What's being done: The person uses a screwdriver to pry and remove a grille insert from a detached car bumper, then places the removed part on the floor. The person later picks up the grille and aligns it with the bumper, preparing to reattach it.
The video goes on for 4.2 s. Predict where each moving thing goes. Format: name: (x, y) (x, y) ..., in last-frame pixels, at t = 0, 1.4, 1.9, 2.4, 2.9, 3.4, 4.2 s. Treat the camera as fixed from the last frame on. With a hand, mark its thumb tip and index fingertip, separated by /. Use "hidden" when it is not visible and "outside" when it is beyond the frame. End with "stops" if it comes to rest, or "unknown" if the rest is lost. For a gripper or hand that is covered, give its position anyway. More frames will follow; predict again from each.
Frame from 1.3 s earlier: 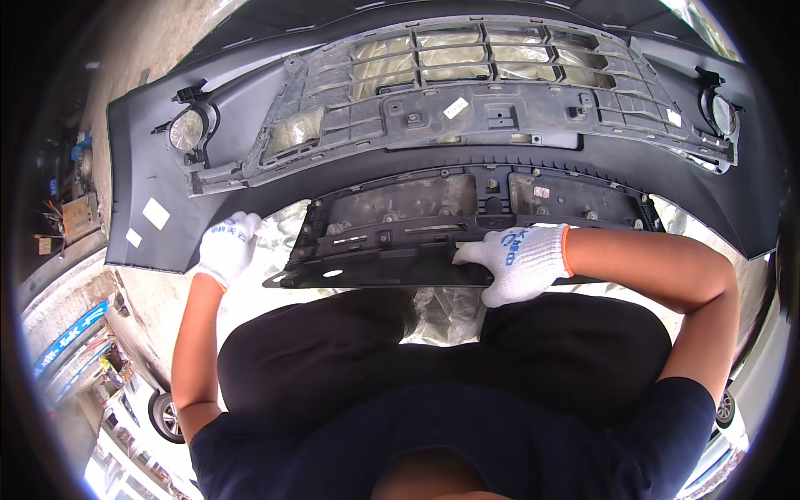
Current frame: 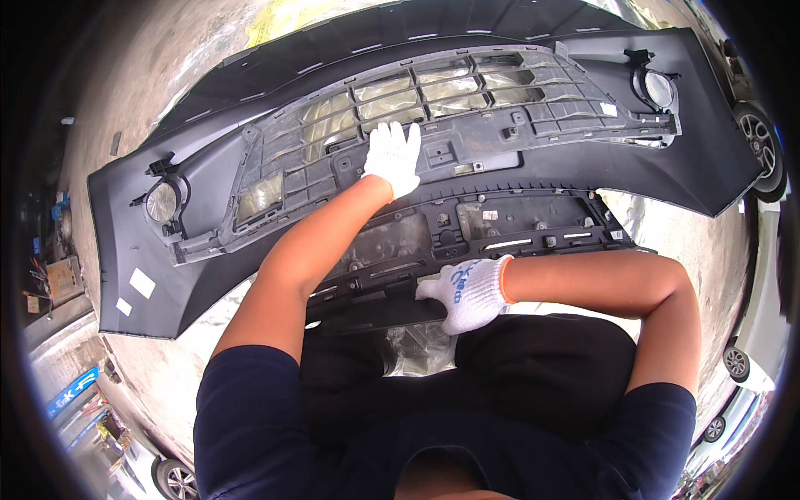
left hand: (413, 170)/(414, 120) (391, 176)/(403, 129) (393, 182)/(401, 134) (394, 178)/(402, 132) (393, 179)/(403, 131) (395, 182)/(403, 132) (403, 192)/(407, 141)
right hand: (451, 330)/(430, 295) (454, 329)/(432, 296) (452, 331)/(435, 298) (451, 331)/(430, 295) (456, 335)/(440, 294) (432, 162)/(431, 143) (423, 73)/(434, 80)

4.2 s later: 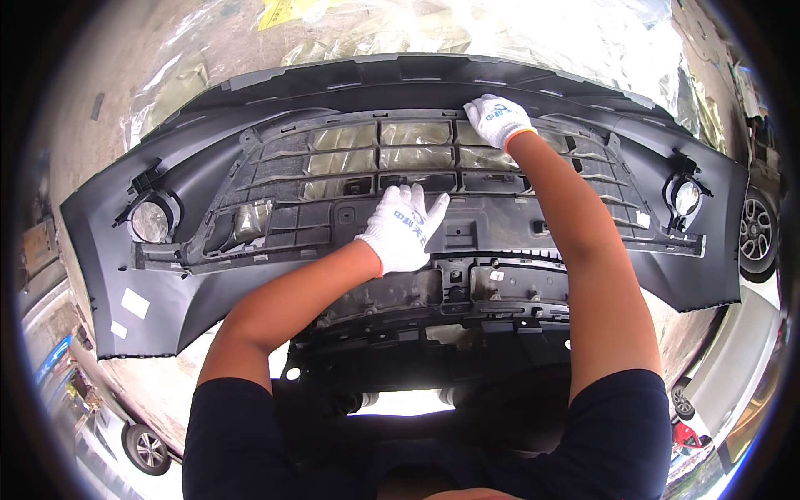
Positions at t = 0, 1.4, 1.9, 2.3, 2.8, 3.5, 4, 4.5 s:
gray plastic grille insert: (456, 185) (457, 190) (452, 188) (449, 185) (464, 182) (454, 201) stops
left hand: (424, 251)/(437, 193) (424, 253)/(441, 198) (418, 253)/(437, 198) (415, 251)/(437, 197) (400, 113)/(398, 94) (429, 139)/(420, 119) stops
right hand: (467, 106)/(475, 111) (462, 101)/(478, 119) (461, 101)/(476, 119) (458, 102)/(471, 118) (452, 93)/(457, 107) (462, 117)/(469, 121) (457, 113)/(463, 113) (448, 118)/(451, 117)

